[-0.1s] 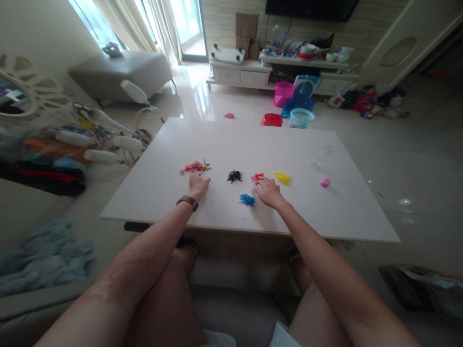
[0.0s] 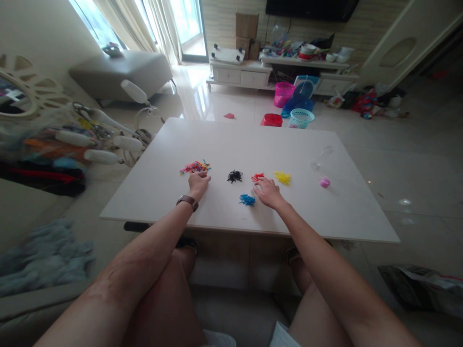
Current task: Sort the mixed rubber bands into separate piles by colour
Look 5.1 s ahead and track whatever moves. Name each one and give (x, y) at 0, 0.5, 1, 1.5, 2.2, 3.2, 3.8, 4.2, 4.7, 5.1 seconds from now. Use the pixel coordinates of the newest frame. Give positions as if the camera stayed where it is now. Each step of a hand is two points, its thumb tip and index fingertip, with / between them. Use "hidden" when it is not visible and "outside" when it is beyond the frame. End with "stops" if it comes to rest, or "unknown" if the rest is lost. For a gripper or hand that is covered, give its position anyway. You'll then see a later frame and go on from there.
yellow rubber band: hidden (225, 178) (236, 186) (237, 191) (284, 183) hidden hidden hidden hidden hidden
left hand: (210, 177)/(208, 173) (228, 181)/(226, 178) (237, 188)/(234, 187) (237, 190)/(235, 190) (233, 186)/(230, 185) (222, 177)/(223, 176) (209, 183)/(204, 176) (206, 182)/(200, 175) (198, 176)/(196, 173) (196, 174)/(195, 173)
right hand: (254, 187)/(253, 185) (247, 192)/(245, 187) (240, 196)/(234, 189) (239, 197)/(234, 195) (283, 184)/(286, 179) (273, 182)/(272, 181) (270, 183)/(268, 183) stops

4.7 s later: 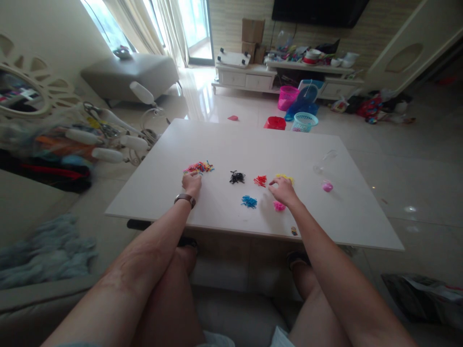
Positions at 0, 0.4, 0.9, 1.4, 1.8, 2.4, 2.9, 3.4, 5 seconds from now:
yellow rubber band: hidden hidden (199, 173) (241, 183) (246, 192) (287, 181) hidden hidden hidden
left hand: (201, 177)/(199, 173) (199, 174)/(198, 173) (200, 173)/(199, 171) (240, 184)/(239, 184) (246, 193)/(246, 193) (241, 192)/(241, 190) (233, 184)/(231, 184) (235, 181)/(232, 178) (206, 182)/(207, 180)
right hand: (270, 186)/(269, 186) (269, 187)/(268, 187) (268, 188)/(267, 187) (254, 191)/(253, 191) (247, 193)/(246, 192) (287, 179)/(288, 180) (268, 184)/(267, 185) (250, 200)/(248, 201) (278, 184)/(279, 179)

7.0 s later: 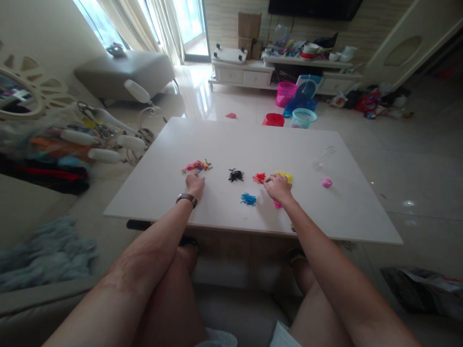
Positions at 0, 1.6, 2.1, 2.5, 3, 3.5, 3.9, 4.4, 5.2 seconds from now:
pink rubber band: hidden hidden hidden hidden (212, 177) (259, 198) (260, 194) (261, 197) (283, 195)
right hand: (266, 184)/(265, 184) (263, 187)/(262, 186) (262, 187)/(262, 187) (262, 188)/(261, 187) (259, 191)/(258, 190) (261, 195)/(259, 198) (260, 196)/(260, 195) (261, 194)/(261, 195) (287, 197)/(282, 195)

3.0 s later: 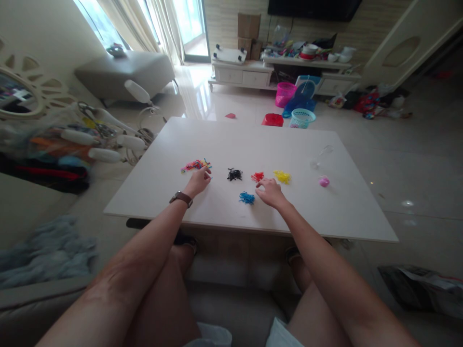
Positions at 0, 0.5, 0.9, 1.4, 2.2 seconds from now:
pink rubber band: (211, 176) (256, 197) (257, 192) (258, 195) (281, 194)
left hand: (211, 181)/(213, 176) (256, 197)/(255, 188) (257, 195)/(257, 183) (257, 197)/(256, 185) (252, 195)/(253, 186)
right hand: (257, 190)/(256, 189) (258, 193)/(256, 197) (257, 194)/(257, 194) (258, 192)/(258, 193) (284, 196)/(279, 194)

